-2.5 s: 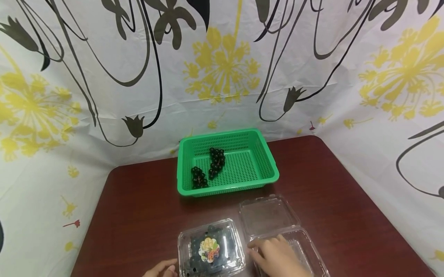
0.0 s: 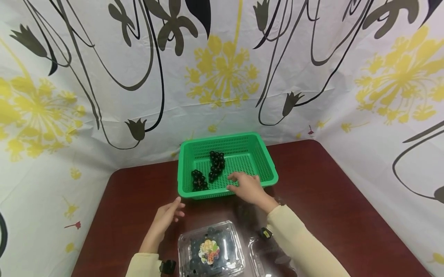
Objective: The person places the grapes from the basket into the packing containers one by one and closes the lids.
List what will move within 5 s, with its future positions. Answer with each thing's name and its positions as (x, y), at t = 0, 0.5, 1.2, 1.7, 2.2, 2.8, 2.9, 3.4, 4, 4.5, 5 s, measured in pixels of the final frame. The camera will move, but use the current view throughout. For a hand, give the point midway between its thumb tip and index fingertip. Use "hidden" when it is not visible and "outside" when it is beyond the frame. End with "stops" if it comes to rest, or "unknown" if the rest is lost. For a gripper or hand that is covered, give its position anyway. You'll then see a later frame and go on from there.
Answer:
bunch of dark grapes: (199, 181) (199, 181) (199, 181) (199, 181) (199, 181) (199, 181) (199, 181) (198, 180) (200, 180) (205, 177) (213, 177)
right hand: (231, 183) (229, 182) (216, 177) (212, 178) (209, 180) (206, 184) (206, 185) (205, 190) (208, 181) (210, 174) (219, 174)

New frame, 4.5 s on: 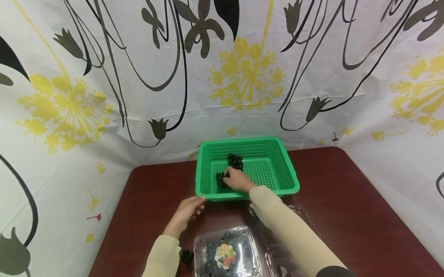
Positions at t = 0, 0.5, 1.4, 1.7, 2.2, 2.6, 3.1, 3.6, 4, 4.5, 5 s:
bunch of dark grapes: (223, 179) (230, 180) (253, 171) (260, 169) (267, 172) (274, 181) (286, 184) (301, 194) (308, 209) (311, 222) (313, 240)
right hand: (228, 176) (238, 177) (256, 168) (265, 166) (273, 168) (280, 177) (296, 180) (311, 191) (317, 206) (320, 219) (322, 236)

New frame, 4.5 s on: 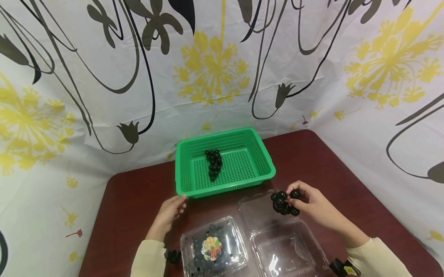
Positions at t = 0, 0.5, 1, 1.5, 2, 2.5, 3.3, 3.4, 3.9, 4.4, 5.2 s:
bunch of dark grapes: (285, 202) (289, 219) (290, 227) (280, 232) (277, 238) (276, 242) stops
unlabeled clear clamshell container: (278, 227) (278, 227) (275, 224) stops
right hand: (293, 198) (296, 214) (295, 224) (283, 234) (279, 244) (277, 254) (287, 222) (290, 220) (292, 224) stops

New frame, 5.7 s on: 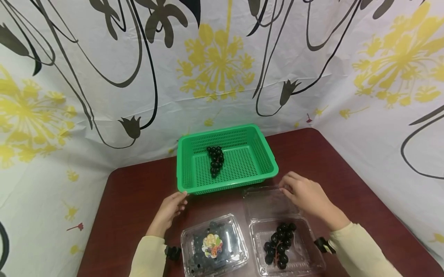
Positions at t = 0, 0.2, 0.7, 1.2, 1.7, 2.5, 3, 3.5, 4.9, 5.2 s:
right hand: (285, 190) (277, 178) (259, 164) (241, 158) (234, 162) (225, 160) (225, 159) (223, 163) (218, 168) (218, 168)

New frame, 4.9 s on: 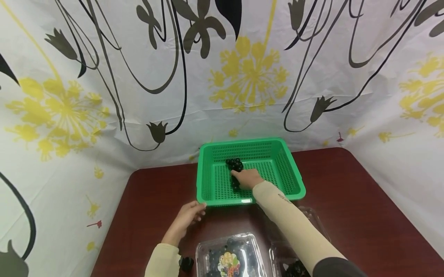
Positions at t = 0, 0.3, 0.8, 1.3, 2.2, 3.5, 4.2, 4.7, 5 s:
long bunch of dark grapes: (236, 174) (235, 173) (235, 173) (238, 171) (246, 168) (271, 171) (286, 175) (292, 189) (297, 202)
right hand: (239, 180) (239, 180) (239, 179) (242, 177) (249, 176) (276, 179) (290, 184) (298, 198) (304, 214)

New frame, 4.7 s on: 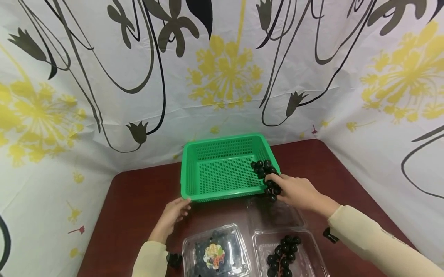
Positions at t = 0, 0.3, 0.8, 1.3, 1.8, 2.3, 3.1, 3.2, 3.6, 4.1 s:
long bunch of dark grapes: (268, 179) (273, 191) (285, 209) (295, 225) (301, 246) (304, 255) (303, 256) (303, 256) (303, 256) (301, 258)
right hand: (275, 188) (281, 201) (294, 220) (303, 237) (308, 263) (310, 275) (302, 274) (300, 273) (297, 266) (309, 251)

